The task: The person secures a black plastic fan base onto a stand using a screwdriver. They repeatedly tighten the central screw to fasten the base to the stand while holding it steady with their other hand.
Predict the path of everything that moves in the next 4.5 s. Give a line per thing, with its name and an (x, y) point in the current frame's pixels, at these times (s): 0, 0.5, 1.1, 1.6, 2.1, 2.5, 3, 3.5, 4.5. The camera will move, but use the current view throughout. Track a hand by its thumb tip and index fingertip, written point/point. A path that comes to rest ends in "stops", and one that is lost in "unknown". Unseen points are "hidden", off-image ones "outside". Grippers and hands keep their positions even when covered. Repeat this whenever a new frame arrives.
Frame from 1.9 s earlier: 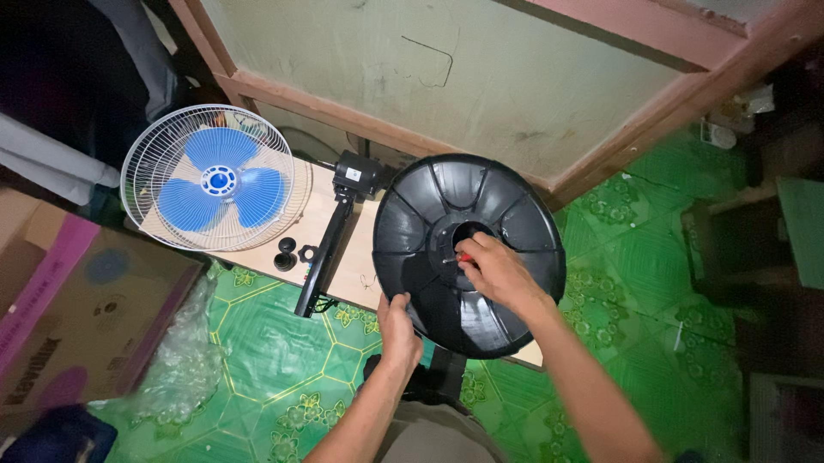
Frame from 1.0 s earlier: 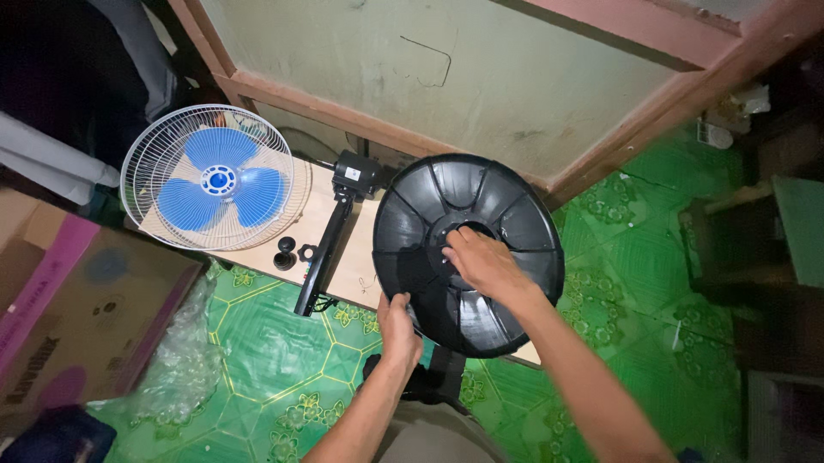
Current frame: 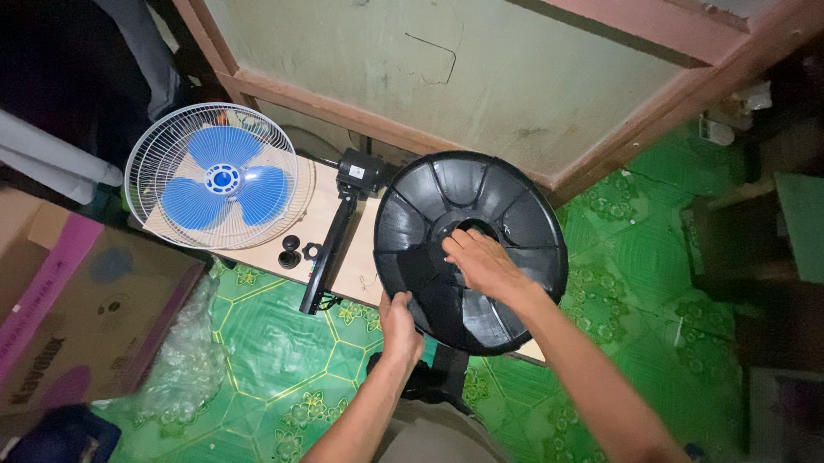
right hand: (450, 260)/(453, 254) (447, 250)/(454, 238) (444, 243)/(463, 245) (448, 257)/(452, 248) (444, 237)/(459, 236) (438, 238)/(462, 245) (441, 244)/(452, 243) (450, 261)/(447, 248) (441, 245)/(454, 245)

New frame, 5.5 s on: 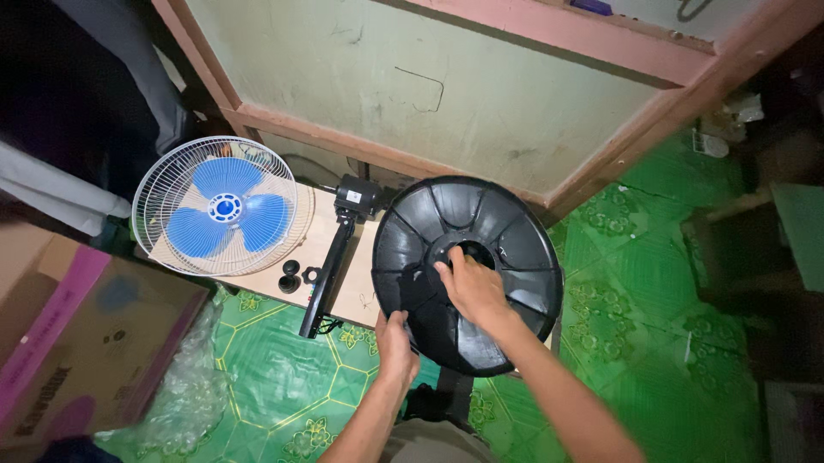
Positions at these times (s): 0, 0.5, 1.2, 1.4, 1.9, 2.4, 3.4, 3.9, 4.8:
right hand: (441, 267)/(455, 262) (445, 279)/(445, 267) (435, 273)/(453, 260) (439, 266)/(452, 265) (455, 296)/(438, 271) (443, 270)/(452, 264) (456, 298)/(436, 266) (449, 283)/(459, 269) (449, 292)/(446, 268)

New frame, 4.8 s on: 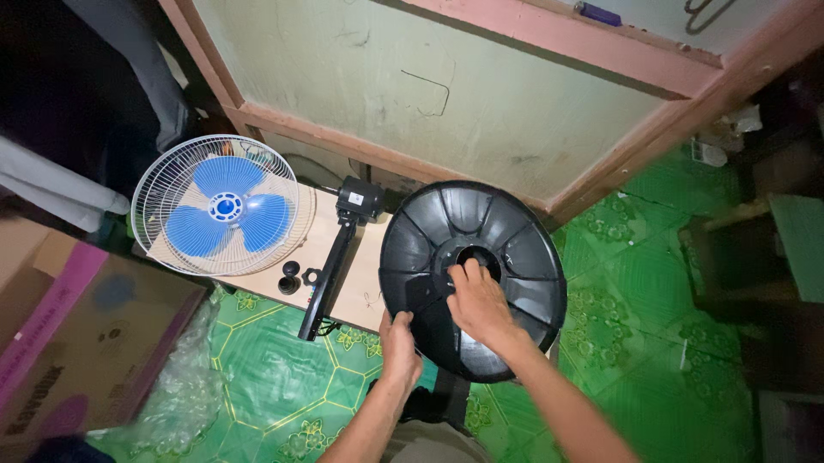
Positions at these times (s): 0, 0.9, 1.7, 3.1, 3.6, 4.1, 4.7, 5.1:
right hand: (454, 296)/(451, 272) (449, 277)/(447, 259) (459, 282)/(457, 262) (459, 294)/(452, 267) (452, 292)/(459, 266) (463, 294)/(451, 263) stops

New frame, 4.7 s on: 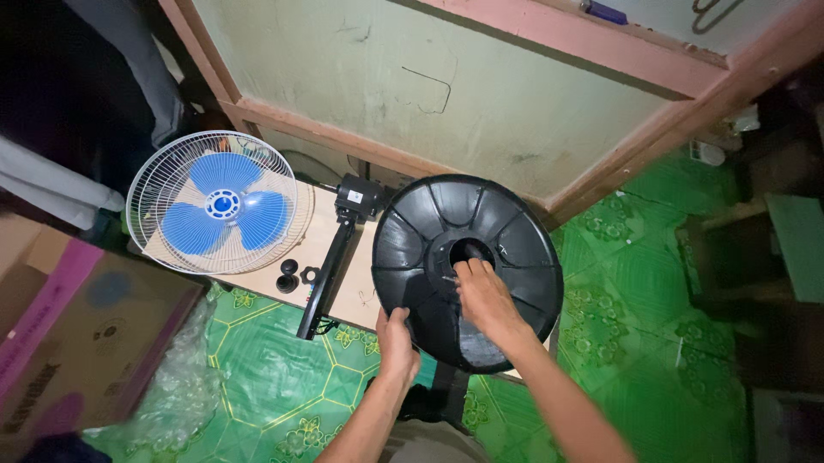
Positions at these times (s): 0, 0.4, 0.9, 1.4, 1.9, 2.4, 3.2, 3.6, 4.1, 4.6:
red-handled screwdriver: (458, 280) (456, 279) (460, 283) (496, 281) (543, 265) (537, 260) (522, 261) (523, 262) (527, 266) (492, 276)
right hand: (463, 291)/(457, 272) (458, 288)/(459, 277) (463, 292)/(465, 280) (493, 293)/(502, 277) (540, 272)/(541, 258) (535, 259)/(537, 258) (519, 260)/(525, 259) (523, 258)/(529, 259) (524, 265)/(528, 260) (474, 274)/(483, 268)

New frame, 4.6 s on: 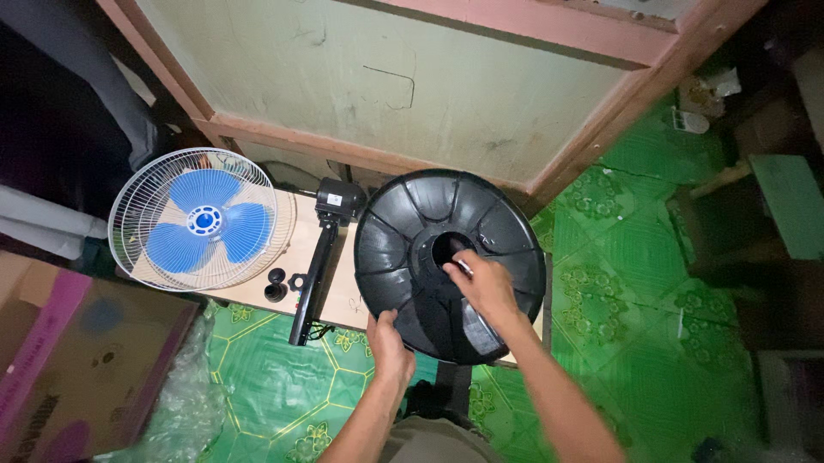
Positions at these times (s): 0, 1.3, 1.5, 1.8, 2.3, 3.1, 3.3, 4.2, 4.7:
red-handled screwdriver: (465, 268) (445, 272) (445, 271) (450, 274) (445, 280) (433, 276) (433, 276) (428, 273) (427, 271)
right hand: (447, 267)/(456, 260) (447, 279)/(443, 272) (446, 281)/(443, 274) (445, 283)/(447, 265) (441, 289)/(435, 270) (437, 289)/(431, 276) (436, 286)/(431, 276) (441, 279)/(425, 264) (430, 272)/(429, 263)

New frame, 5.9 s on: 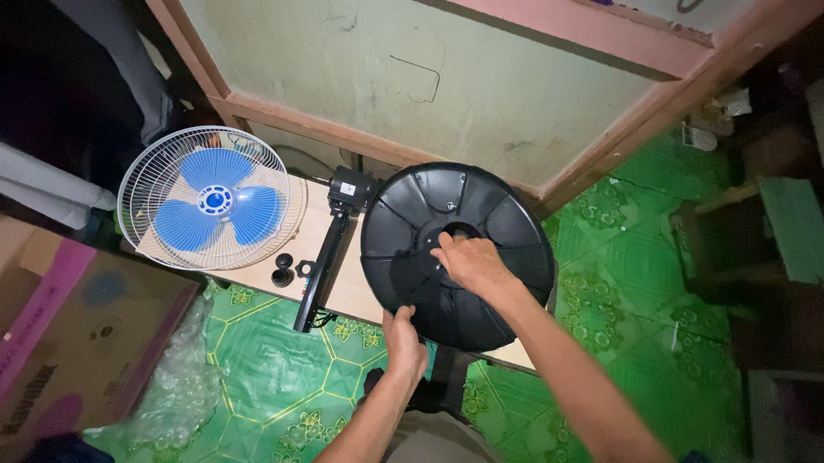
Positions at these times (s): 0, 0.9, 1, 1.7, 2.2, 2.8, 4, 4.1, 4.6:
right hand: (434, 254)/(450, 248) (435, 259)/(441, 246) (434, 258)/(441, 246) (432, 249)/(446, 248) (452, 269)/(438, 254) (428, 250)/(447, 250) (429, 262)/(438, 246) (425, 260)/(441, 249) (429, 251)/(443, 254)

